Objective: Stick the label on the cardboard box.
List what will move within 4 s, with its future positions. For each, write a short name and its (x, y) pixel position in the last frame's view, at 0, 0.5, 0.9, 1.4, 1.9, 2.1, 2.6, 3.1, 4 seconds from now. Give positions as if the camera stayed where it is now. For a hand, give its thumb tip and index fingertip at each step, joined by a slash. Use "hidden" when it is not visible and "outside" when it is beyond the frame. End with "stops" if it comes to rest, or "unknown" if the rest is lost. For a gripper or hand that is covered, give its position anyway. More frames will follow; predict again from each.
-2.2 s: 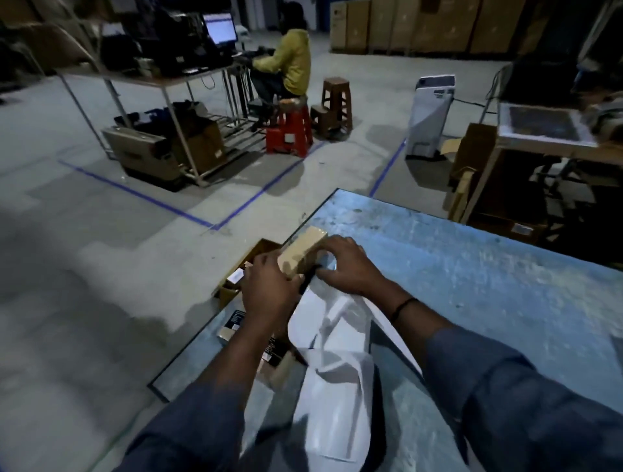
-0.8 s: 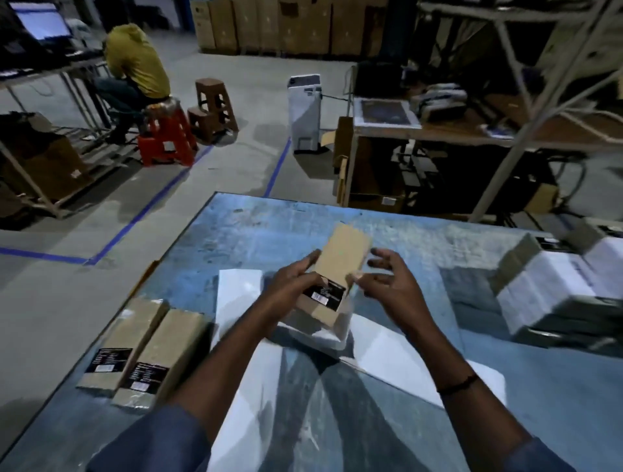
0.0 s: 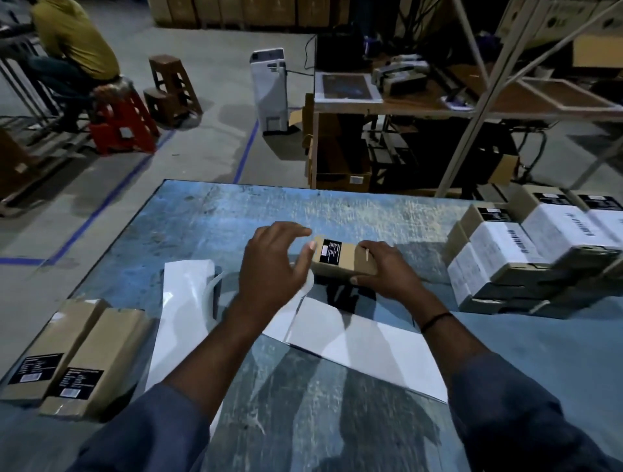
small cardboard box with black sticker: (343, 259) (332, 266) stops
long white label backing strip: (297, 319) (304, 323) (296, 326) (267, 342) (291, 343) (290, 337) (285, 352) (326, 344) (285, 367)
white barcode shipping label: hidden hidden hidden (282, 348) (271, 343) (263, 341) (265, 355) (291, 340) (317, 365)
left hand: (309, 241)/(308, 233) (278, 315)/(293, 306) (274, 312)/(274, 323) (358, 346)/(336, 294) (363, 332)/(329, 283) (366, 339)/(341, 287) (365, 364)/(370, 323) (301, 348)/(301, 321) (295, 352)/(286, 323)
right hand: (353, 281)/(362, 244) (305, 326)/(320, 284) (293, 350)/(313, 299) (363, 301)/(364, 289) (425, 276)/(423, 271) (449, 289)/(446, 286) (369, 326)/(359, 298) (404, 358)/(407, 338) (320, 379)/(326, 354)

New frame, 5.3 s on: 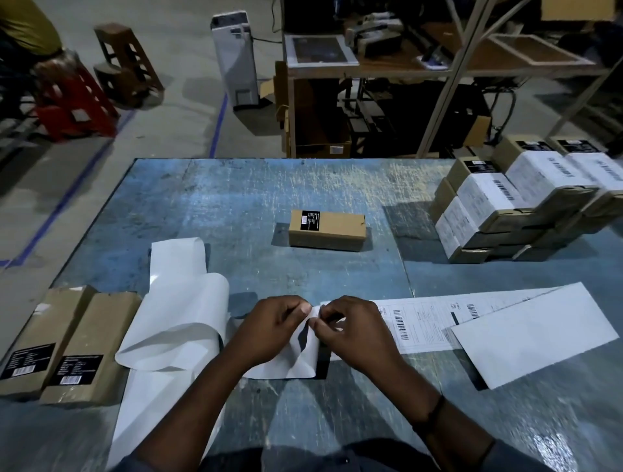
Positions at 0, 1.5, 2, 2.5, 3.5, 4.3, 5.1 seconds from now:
small cardboard box with black sticker: (327, 230) (327, 230) (327, 230) (327, 230) (327, 230) (322, 240) (313, 263)
long white label backing strip: (292, 350) (307, 320) (320, 315) (312, 285) stops
white barcode shipping label: (326, 331) (352, 316) (388, 294) (375, 250) (355, 267) (367, 254) (346, 253)
left hand: (309, 301)/(307, 324) (297, 310)/(295, 286) (296, 310)/(305, 306) (373, 287)/(362, 260) (328, 262)/(330, 260) (314, 258)/(311, 222) (321, 251)/(318, 251)
right hand: (313, 318)/(322, 323) (370, 296)/(371, 305) (418, 266)/(415, 266) (388, 230)/(381, 235) (380, 256)/(380, 259) (385, 244)/(387, 245) (363, 242)/(368, 246)

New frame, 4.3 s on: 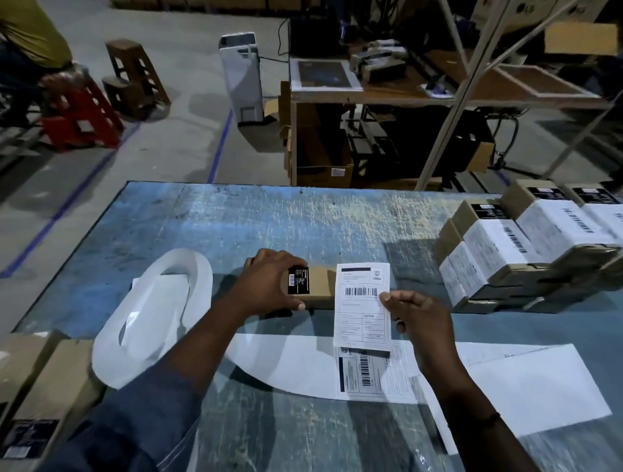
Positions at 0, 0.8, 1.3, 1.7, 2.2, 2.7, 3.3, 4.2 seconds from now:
small cardboard box with black sticker: (315, 286) (302, 320) (302, 320) (302, 320) (302, 320) (307, 306) stops
white barcode shipping label: (363, 306) (340, 304) (334, 303) stops
left hand: (306, 305)/(305, 263) (313, 300)/(309, 301) (305, 292)/(308, 295) (306, 294)/(308, 298) (303, 296)/(302, 302) (305, 293)/(304, 281) (314, 295)/(298, 263) (317, 298)/(306, 277)
right hand: (383, 296)/(386, 297) (359, 292)/(365, 297) (353, 288)/(357, 292) (354, 292)/(357, 296) (354, 293)/(358, 298) (357, 296)/(370, 297) (347, 314)/(351, 284) (340, 287)/(339, 287)

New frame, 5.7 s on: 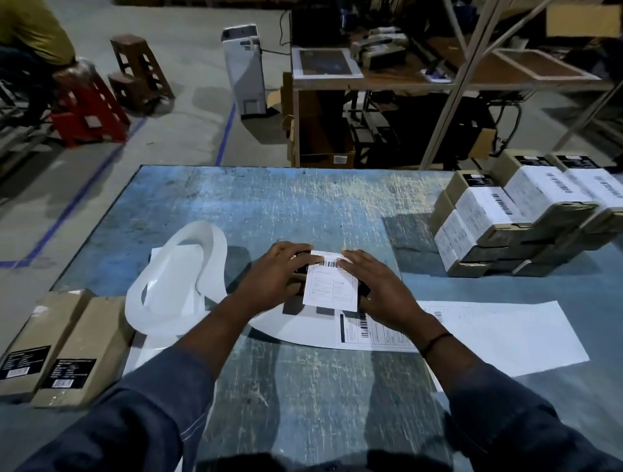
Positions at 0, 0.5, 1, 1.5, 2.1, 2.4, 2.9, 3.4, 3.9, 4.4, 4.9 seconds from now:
small cardboard box with black sticker: (313, 272) (324, 256) (325, 257) (329, 256) (324, 258) (324, 258) (327, 258) (327, 257) (320, 258) (328, 255) (322, 258)
white barcode shipping label: (331, 280) (331, 237) (333, 245) stops
left hand: (297, 285)/(317, 257) (320, 266)/(323, 239) (319, 265)/(322, 235) (318, 263)/(320, 240) (331, 246)/(321, 243) (333, 253)/(320, 242) (324, 259)/(321, 240) (311, 255)/(311, 231) (303, 270)/(312, 254) (327, 261)/(320, 240) (307, 254)/(316, 234)
right hand: (351, 296)/(341, 259) (343, 255)/(339, 238) (345, 261)/(338, 236) (346, 263)/(339, 241) (333, 247)/(336, 242) (337, 254)/(338, 242) (345, 256)/(339, 242) (354, 260)/(352, 234) (364, 267)/(359, 252) (337, 259)/(346, 242) (343, 257)/(350, 236)

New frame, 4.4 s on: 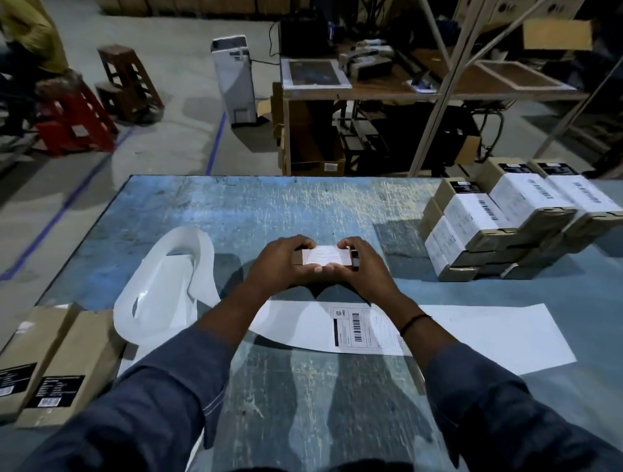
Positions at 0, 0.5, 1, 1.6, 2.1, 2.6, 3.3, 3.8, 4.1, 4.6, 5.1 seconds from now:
small cardboard box with black sticker: (321, 263) (315, 267) (314, 269) (315, 271) (310, 264) (314, 266) (325, 262) (454, 186) (470, 187) (468, 188) (488, 193)
white barcode shipping label: (326, 256) (324, 258) (324, 260) (320, 270) (318, 262) (326, 262) (337, 263) (464, 196) (475, 195) (472, 194) (492, 195)
left hand: (320, 269)/(313, 248) (300, 263)/(309, 242) (296, 270)/(310, 246) (320, 286)/(311, 250) (304, 278)/(304, 265) (307, 280)/(305, 271) (311, 266)/(313, 265) (463, 200)/(461, 180) (475, 192)/(470, 170) (468, 196)/(468, 180) (284, 277)/(287, 273)
right hand: (330, 267)/(339, 250) (336, 265)/(342, 244) (335, 269)/(341, 252) (323, 289)/(324, 247) (323, 280)/(336, 248) (340, 282)/(346, 262) (338, 280)/(350, 245) (475, 211)/(505, 196) (492, 203)/(519, 201) (481, 204)/(508, 189) (324, 272)/(329, 258)

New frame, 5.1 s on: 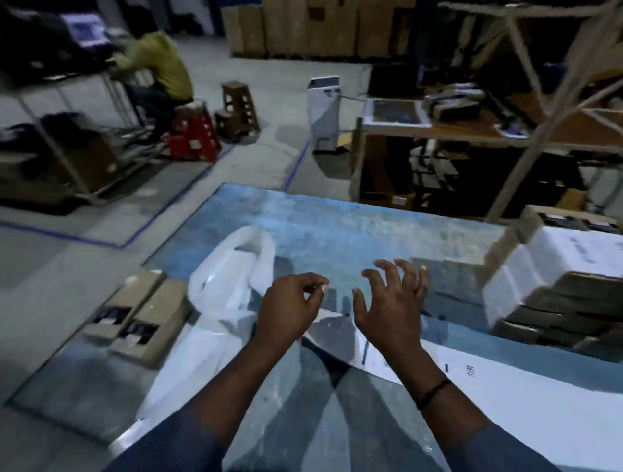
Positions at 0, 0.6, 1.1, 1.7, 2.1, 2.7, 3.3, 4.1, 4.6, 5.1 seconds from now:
small cardboard box with black sticker: (154, 321) (126, 310) (139, 316) (281, 226) (376, 264) (369, 279) stops
long white label backing strip: (341, 341) (341, 341) (341, 341) (341, 341) (341, 341) (349, 347) (333, 346) (310, 362) stops
left hand: (323, 285)/(327, 283) (144, 326)/(133, 314) (157, 342)/(129, 313) (265, 255)/(268, 204) (356, 280)/(363, 244) (357, 334)/(356, 302) (343, 330)/(353, 323) (321, 352)/(330, 345) (323, 347)/(334, 350) (331, 348)/(336, 349)
right hand: (361, 290)/(368, 278) (177, 309)/(174, 295) (177, 317)/(153, 280) (303, 252)/(315, 205) (387, 286)/(401, 248) (381, 330)/(385, 309) (348, 348)/(368, 345) (337, 358)/(359, 354) (343, 357)/(353, 363) (350, 355)/(351, 363)

